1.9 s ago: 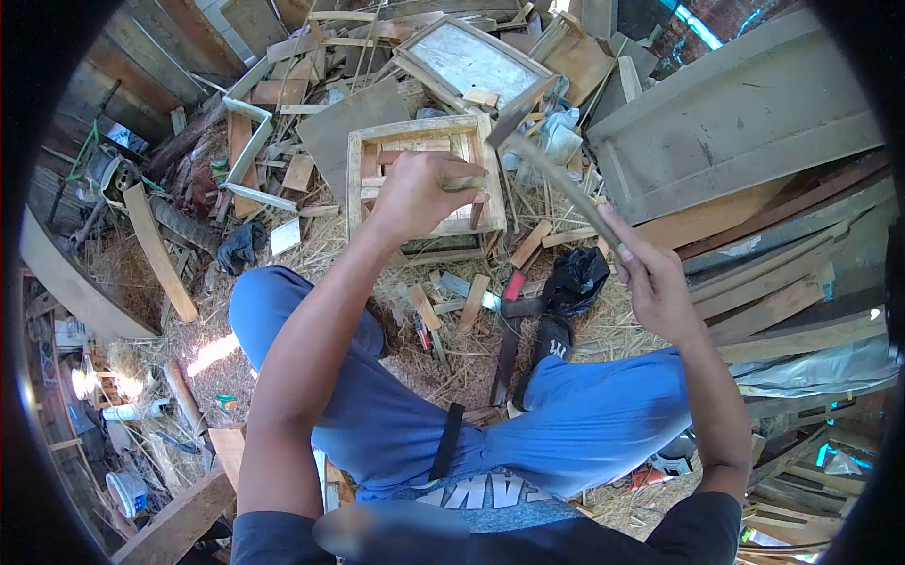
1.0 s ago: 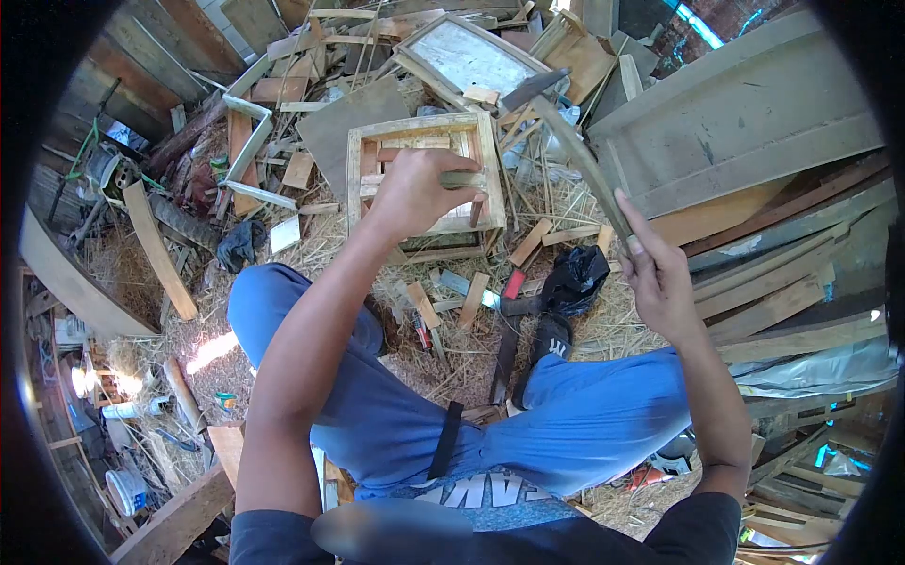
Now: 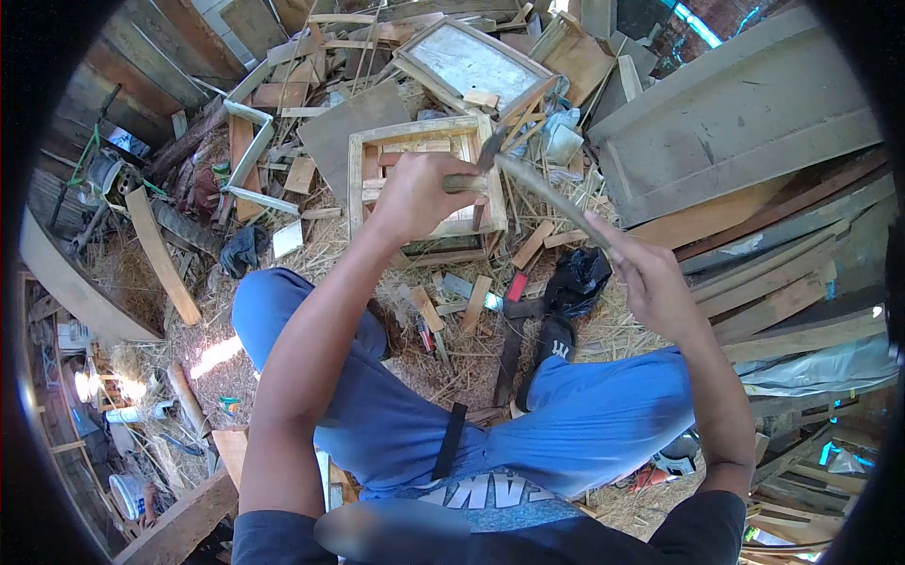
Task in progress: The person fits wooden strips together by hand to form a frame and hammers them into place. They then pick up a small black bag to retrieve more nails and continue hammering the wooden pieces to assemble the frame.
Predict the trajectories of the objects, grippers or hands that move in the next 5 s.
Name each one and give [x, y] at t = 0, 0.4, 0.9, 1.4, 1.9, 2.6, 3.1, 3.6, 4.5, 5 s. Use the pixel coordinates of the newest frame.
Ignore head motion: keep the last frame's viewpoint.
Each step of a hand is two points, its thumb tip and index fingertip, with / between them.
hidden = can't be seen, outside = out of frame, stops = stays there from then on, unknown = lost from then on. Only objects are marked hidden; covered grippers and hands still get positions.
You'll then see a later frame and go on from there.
wooden-handled hammer: [546, 192] [577, 156] [552, 185] [545, 202] [578, 160] [544, 201] [577, 163] [594, 150] [593, 152] [578, 166]

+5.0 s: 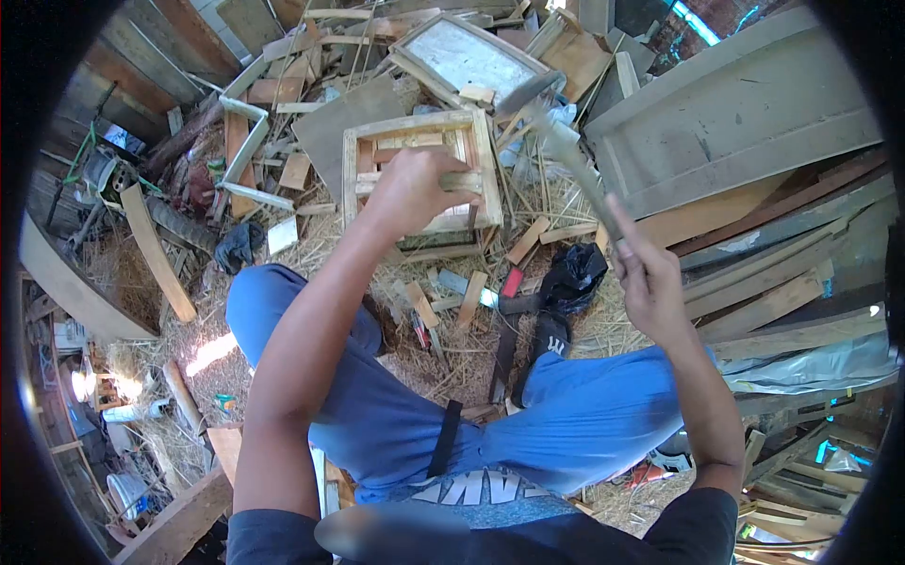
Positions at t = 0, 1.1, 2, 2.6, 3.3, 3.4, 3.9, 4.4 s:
wooden-handled hammer: [574, 161] [555, 179] [594, 158] [585, 157] [533, 200] [574, 160] [555, 178] [589, 163]
right hand: [618, 255]/[602, 202] [618, 256]/[597, 205] [610, 266]/[592, 214] [613, 255]/[599, 204] [605, 264]/[579, 211] [609, 264]/[597, 208] [614, 258]/[595, 206] [613, 236]/[610, 192]

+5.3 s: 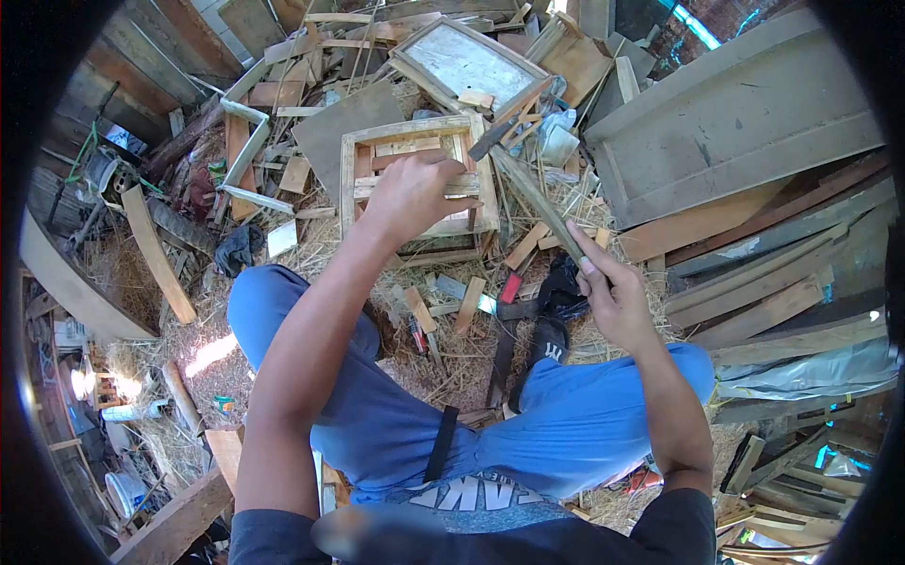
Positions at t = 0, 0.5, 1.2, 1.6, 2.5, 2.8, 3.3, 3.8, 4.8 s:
wooden-handled hammer: [534, 196] [538, 199] [539, 197] [571, 166] [588, 161] [576, 168] [568, 173] [545, 195] [561, 153]
right hand: [585, 260]/[572, 217] [582, 272]/[577, 218] [593, 265]/[579, 216] [600, 262]/[590, 211] [609, 260]/[610, 206] [604, 257]/[611, 203] [603, 256]/[606, 205] [596, 273]/[576, 225] [570, 169]/[565, 156]

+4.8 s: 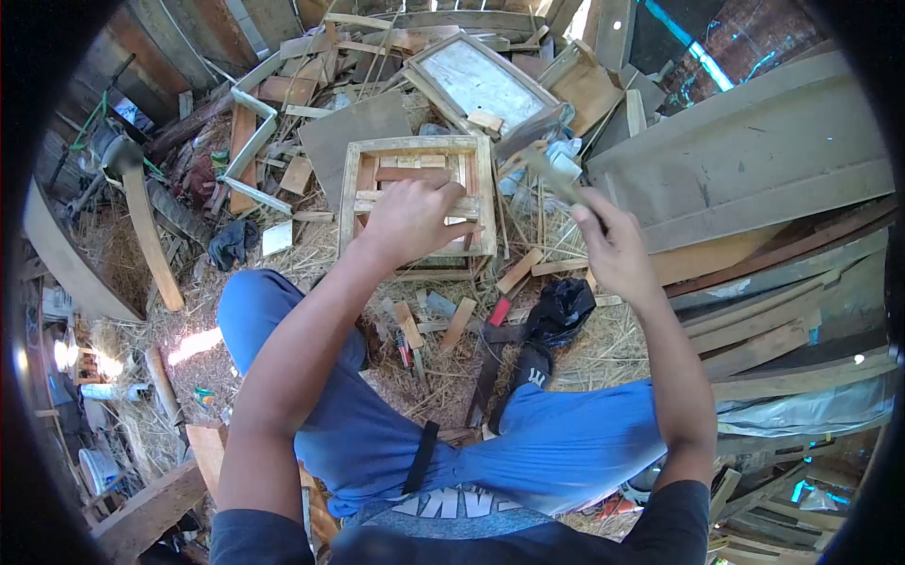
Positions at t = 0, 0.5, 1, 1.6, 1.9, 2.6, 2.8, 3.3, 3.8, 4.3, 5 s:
wooden-handled hammer: [567, 191] [555, 213] [564, 190] [568, 190] [563, 190] [553, 202] [548, 213] [566, 191] [573, 187] [563, 188] [545, 210]
right hand: [574, 208]/[570, 194] [538, 209]/[534, 189] [545, 186]/[535, 168] [542, 185]/[530, 172] [538, 191]/[524, 183] [537, 189]/[527, 174] [539, 188]/[530, 174] [557, 174]/[545, 166] [540, 189]/[532, 176] stops

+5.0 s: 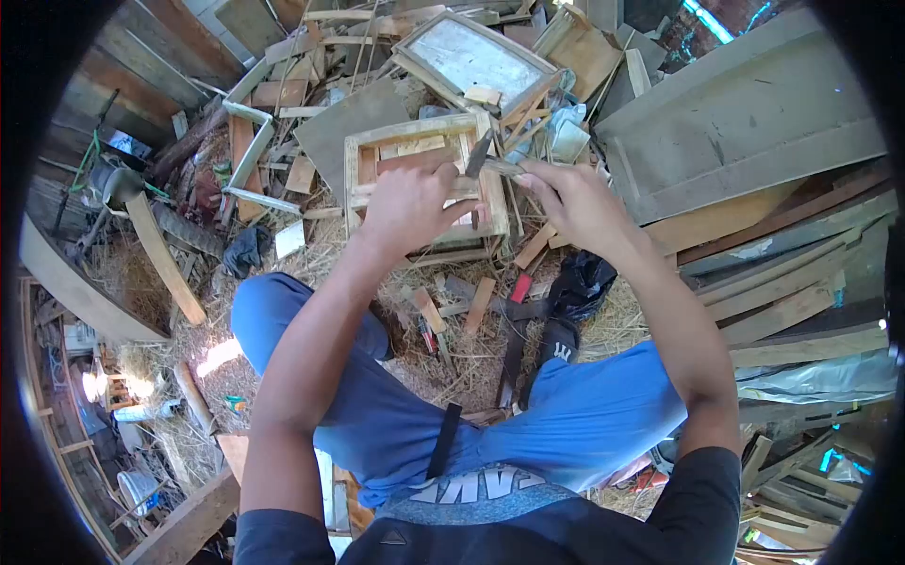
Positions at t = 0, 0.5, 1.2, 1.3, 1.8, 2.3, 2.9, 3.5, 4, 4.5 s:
wooden-handled hammer: [549, 184] [545, 187] [561, 160] [581, 156] [587, 143] [553, 187] [613, 201] [607, 215] stops
U-shaped frame of wooden strips: [455, 192] [454, 193] [453, 192] [453, 193] [453, 194] [446, 190] [453, 188] [466, 200] stops
left hand: [470, 204]/[443, 176] [478, 201]/[442, 183] [475, 197]/[442, 175] [476, 204]/[439, 186] [477, 205]/[440, 185] [470, 200]/[438, 177] [450, 137]/[445, 115] [445, 144]/[447, 125] [442, 131]/[451, 133] [432, 122]/[449, 138]
right hand: [537, 165]/[525, 149] [544, 168]/[530, 144] [535, 150]/[525, 131] [560, 144]/[549, 126] [540, 164]/[530, 146] [533, 187]/[528, 165] [584, 172]/[588, 154] [594, 171]/[584, 197] [592, 167]/[588, 194] [590, 167]/[573, 172]

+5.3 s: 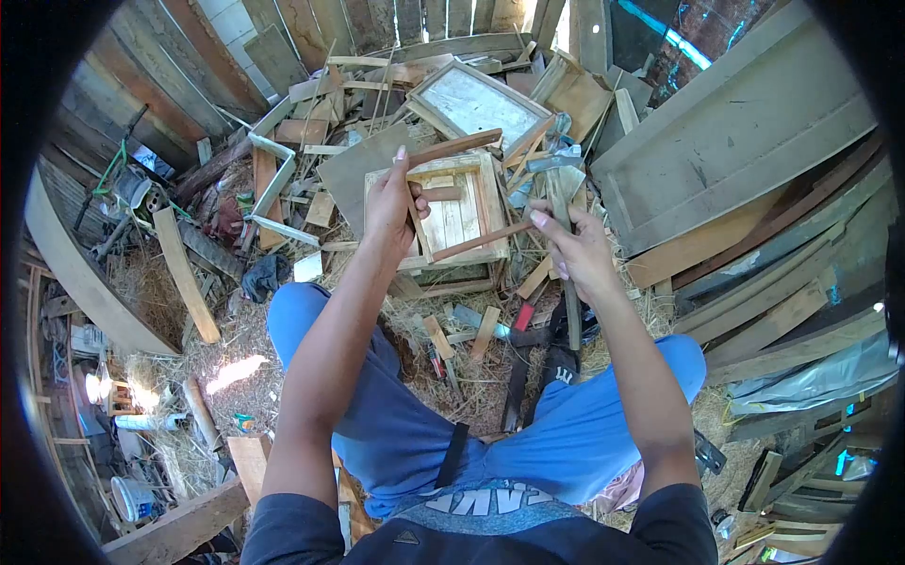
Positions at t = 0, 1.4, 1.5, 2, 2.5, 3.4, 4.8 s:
wooden-handled hammer: [564, 236] [553, 229] [553, 229] [572, 236] [575, 242] [583, 235] [576, 232]
U-shaped frame of wooden strips: [445, 196] [442, 202] [442, 202] [482, 193] [491, 200] [477, 203] [441, 186]
left hand: [402, 146]/[416, 163] [392, 156]/[399, 176] [391, 156]/[398, 175] [438, 155]/[438, 164] [464, 184]/[462, 167] [439, 163]/[451, 154] [391, 141]/[423, 154]
right hand: [536, 213]/[532, 207] [518, 221]/[527, 215] [517, 222]/[526, 215] [564, 194]/[560, 201] [576, 189]/[572, 198] [578, 189]/[567, 192] [560, 195]/[550, 200]

